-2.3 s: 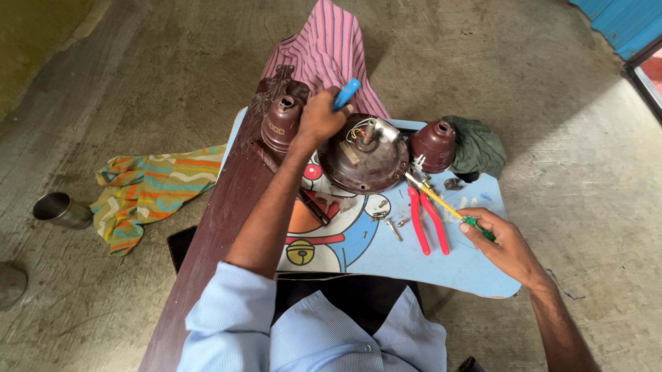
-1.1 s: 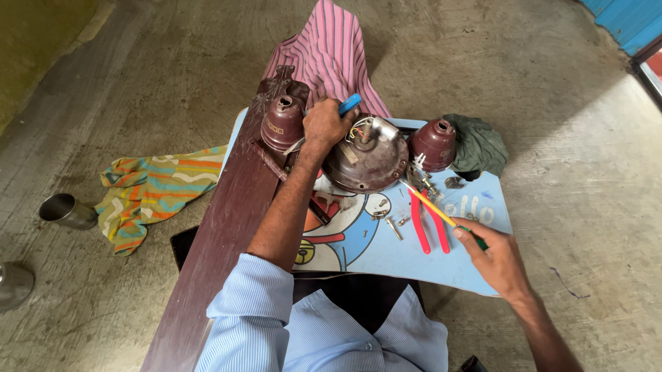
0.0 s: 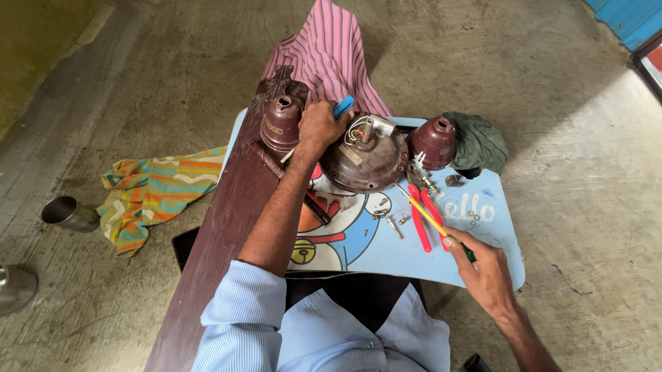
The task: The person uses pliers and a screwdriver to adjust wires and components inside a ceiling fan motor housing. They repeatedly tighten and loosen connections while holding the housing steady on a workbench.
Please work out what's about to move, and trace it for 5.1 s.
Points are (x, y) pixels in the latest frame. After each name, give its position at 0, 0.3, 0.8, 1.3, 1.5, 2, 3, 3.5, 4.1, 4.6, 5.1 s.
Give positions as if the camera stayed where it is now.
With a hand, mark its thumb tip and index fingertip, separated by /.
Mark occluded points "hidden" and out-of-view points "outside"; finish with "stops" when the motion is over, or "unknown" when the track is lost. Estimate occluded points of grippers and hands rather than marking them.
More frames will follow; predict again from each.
yellow and green screwdriver: (435, 223) (437, 224) (438, 228) (420, 237) (420, 239) (415, 241) (411, 239) (410, 243) (410, 242) (418, 240) (420, 235)
left hand: (348, 116)/(336, 111) (349, 117)/(336, 112) (343, 119)/(327, 109) (334, 121)/(322, 114) (343, 116)/(330, 111) (352, 121)/(340, 117) (354, 120)/(341, 115) (350, 121)/(336, 113) (340, 120)/(332, 112) (343, 124)/(336, 119) (340, 125)/(330, 118)
right hand: (447, 244)/(447, 231) (453, 241)/(447, 231) (447, 247)/(448, 229) (430, 255)/(431, 241) (428, 256)/(429, 241) (420, 262)/(424, 245) (424, 258)/(418, 246) (415, 263)/(421, 244) (414, 264)/(421, 245) (424, 256)/(421, 239) (435, 251)/(426, 239)

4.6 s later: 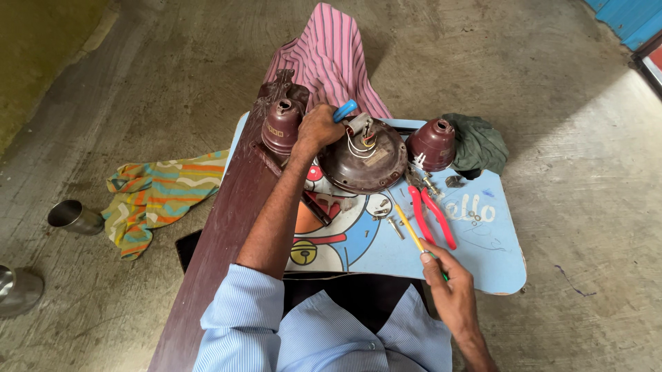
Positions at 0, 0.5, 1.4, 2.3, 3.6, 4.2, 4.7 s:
yellow and green screwdriver: (418, 241) (420, 236) (413, 244) (413, 240) (401, 244) stops
blue-handled tool: (344, 111) (339, 111) (337, 114) (328, 114) (326, 116) (324, 124) (326, 116)
left hand: (343, 126)/(336, 121) (340, 126)/(330, 120) (339, 128)/(328, 119) (325, 130)/(322, 127) (323, 135)/(318, 123) (323, 140)/(317, 133) (321, 134)/(318, 123)
right hand: (423, 256)/(421, 239) (435, 251)/(426, 239) (415, 262)/(419, 243) (423, 256)/(417, 245) (410, 261)/(404, 250) (410, 269)/(414, 253) (405, 265)/(409, 249)

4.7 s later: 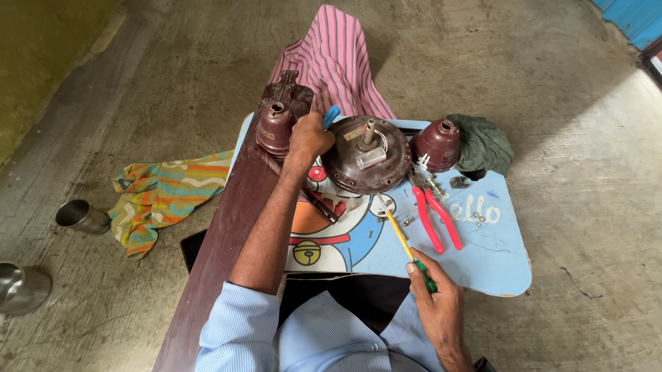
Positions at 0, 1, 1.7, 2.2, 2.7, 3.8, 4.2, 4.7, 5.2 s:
blue-handled tool: (330, 117) (327, 120) (330, 116) (327, 116) (330, 114) (326, 119) (325, 120) (322, 128) (324, 116)
left hand: (324, 135)/(321, 124) (324, 138)/(318, 128) (323, 132)/(322, 124) (321, 136)/(319, 129) (334, 130)/(324, 125) (320, 137)/(316, 133) (319, 137)/(315, 132) (326, 143)/(310, 139) (326, 134)/(318, 126)
right hand: (409, 267)/(413, 251) (416, 261)/(410, 250) (411, 266)/(414, 250) (430, 256)/(414, 247) (417, 266)/(424, 247) (414, 263)/(412, 248) (424, 259)/(416, 247) (408, 270)/(414, 251) (406, 270)/(413, 252)

